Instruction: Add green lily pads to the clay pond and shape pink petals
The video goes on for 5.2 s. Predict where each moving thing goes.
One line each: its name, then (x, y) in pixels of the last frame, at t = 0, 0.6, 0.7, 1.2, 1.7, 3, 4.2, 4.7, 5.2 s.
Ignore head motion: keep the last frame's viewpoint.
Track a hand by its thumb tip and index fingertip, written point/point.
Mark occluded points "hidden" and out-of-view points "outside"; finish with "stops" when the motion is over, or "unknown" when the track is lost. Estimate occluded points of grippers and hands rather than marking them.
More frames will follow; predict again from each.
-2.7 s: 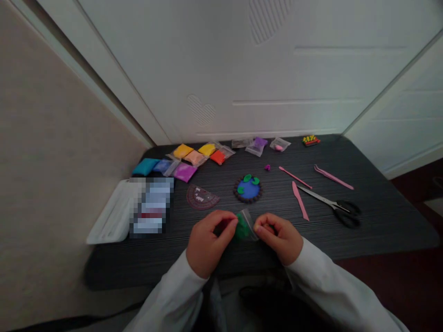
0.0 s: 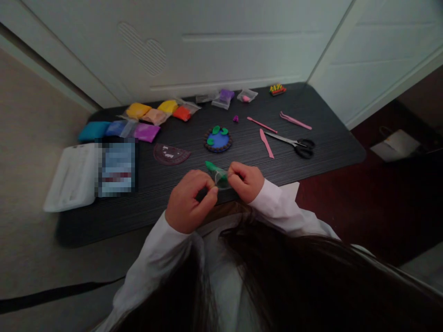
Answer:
zip bag of green clay: (217, 174) (215, 184) (213, 184) (214, 182) (218, 182) (236, 182) (220, 181) (223, 187) (222, 192)
left hand: (219, 191)/(216, 192) (231, 201)/(220, 167) (229, 197)/(219, 168) (225, 191)/(216, 170) (227, 190)/(220, 167) (233, 192)/(234, 169) (214, 178)/(218, 172) (214, 180)/(216, 178) (217, 185)/(219, 184)
right hand: (231, 176)/(236, 183) (226, 186)/(232, 193) (227, 183)/(230, 191) (228, 174)/(238, 170) (230, 182)/(228, 173) (228, 186)/(233, 184) (232, 175)/(230, 175) (233, 180)/(233, 182) (227, 184)/(225, 185)

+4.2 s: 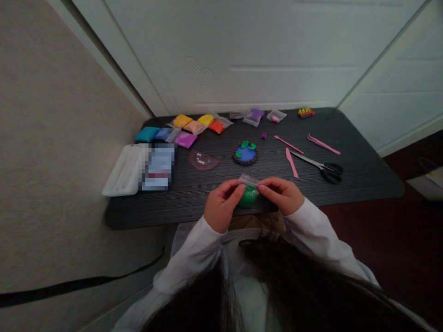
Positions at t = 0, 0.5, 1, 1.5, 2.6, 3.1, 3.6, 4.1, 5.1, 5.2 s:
zip bag of green clay: (248, 193) (250, 198) (250, 203) (247, 199) (250, 200) stops
left hand: (244, 189)/(247, 184) (244, 191)/(245, 189) (246, 196)/(248, 195) (239, 193)/(241, 193) (243, 198)/(241, 202) (240, 197)/(235, 203) (252, 208)/(251, 211) (252, 209)/(252, 213) (248, 206)/(248, 204) (250, 209)/(250, 204)
right hand: (260, 189)/(256, 189) (261, 193)/(260, 196) (256, 197)/(254, 197) (257, 193)/(260, 195) (263, 194)/(264, 199) (262, 196)/(265, 201) (268, 185)/(268, 186) (257, 198)/(253, 196) (257, 211)/(255, 202) (260, 211)/(254, 202)

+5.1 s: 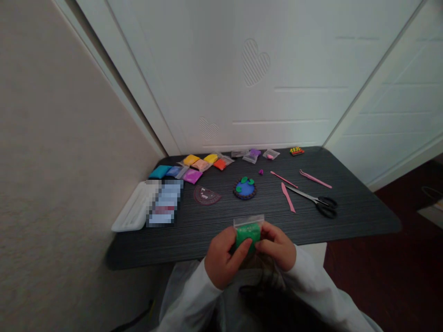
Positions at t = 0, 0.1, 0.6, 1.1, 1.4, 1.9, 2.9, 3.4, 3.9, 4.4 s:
zip bag of green clay: (248, 233) (251, 235) (248, 233) (242, 229) (244, 229) (248, 223) (213, 180) stops
zip bag of pink clay: (271, 155) (271, 155) (271, 155) (271, 155) (271, 155) (271, 155) (271, 155) (271, 155) (270, 152) (267, 145)
left hand: (247, 243)/(248, 241) (249, 247)/(250, 240) (248, 241)/(252, 237) (243, 234)/(245, 237) (245, 234)/(245, 242) (245, 236)/(244, 248) (211, 182)/(207, 174) (215, 189)/(214, 180) (214, 186)/(212, 178) (210, 184)/(210, 177)
right hand: (256, 248)/(254, 239) (258, 248)/(253, 239) (261, 240)/(259, 241) (253, 236)/(255, 247) (251, 238)/(249, 246) (258, 228)/(256, 243) (286, 204)/(283, 203) (287, 202)/(284, 203) (275, 156)/(275, 153) (267, 143)/(266, 144)

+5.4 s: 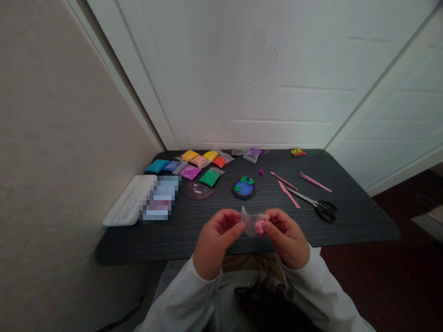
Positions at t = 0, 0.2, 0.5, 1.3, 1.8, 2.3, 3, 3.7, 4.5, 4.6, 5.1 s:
zip bag of pink clay: (254, 223) (254, 226) (251, 226) (251, 225) (253, 224) (247, 232) (244, 228) (277, 201) (268, 196) (268, 193) (274, 188)
left hand: (243, 224)/(239, 218) (244, 228)/(242, 224) (245, 230)/(243, 223) (245, 232)/(251, 222) (236, 226)/(251, 224) (247, 233)/(251, 225) (245, 231)/(247, 225) (230, 218)/(230, 213) (226, 214)/(229, 214) (226, 215)/(229, 215) (231, 219)/(230, 219)
right hand: (263, 224)/(262, 223) (262, 226)/(261, 226) (260, 226)/(260, 225) (260, 221)/(260, 219) (264, 220)/(264, 219) (254, 230)/(254, 229) (250, 229)/(249, 228) (285, 197)/(286, 195) (271, 208)/(266, 198) (268, 208)/(264, 197) (272, 200)/(274, 186)

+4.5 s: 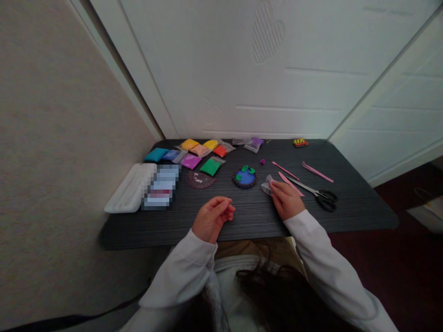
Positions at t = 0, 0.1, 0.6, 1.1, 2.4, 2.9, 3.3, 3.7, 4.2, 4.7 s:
zip bag of pink clay: (269, 185) (269, 182) (275, 177) stops
small piece of pink clay: (230, 203) (230, 203) (230, 205) (237, 223) (223, 204) (229, 204) (229, 202) (226, 203) (232, 201) (234, 206)
left hand: (227, 202)/(230, 202) (228, 203)/(230, 203) (232, 206)/(231, 206) (237, 224)/(244, 216) (224, 197)/(224, 207) (228, 202)/(226, 197) (229, 203)/(229, 196) (227, 201)/(227, 204) (232, 202)/(234, 194) (238, 209)/(234, 205)
right hand: (272, 196)/(267, 187) (269, 197)/(265, 186) (273, 189)/(276, 176) (278, 188)/(279, 178) stops

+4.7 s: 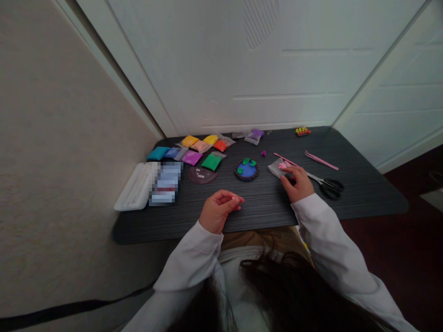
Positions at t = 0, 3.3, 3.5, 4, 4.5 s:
small piece of pink clay: (235, 198) (186, 179) (202, 181) (228, 187) (230, 191)
left hand: (240, 201)/(235, 198) (187, 177)/(186, 185) (200, 176)/(200, 188) (230, 184)/(224, 187) (232, 187)/(230, 178)

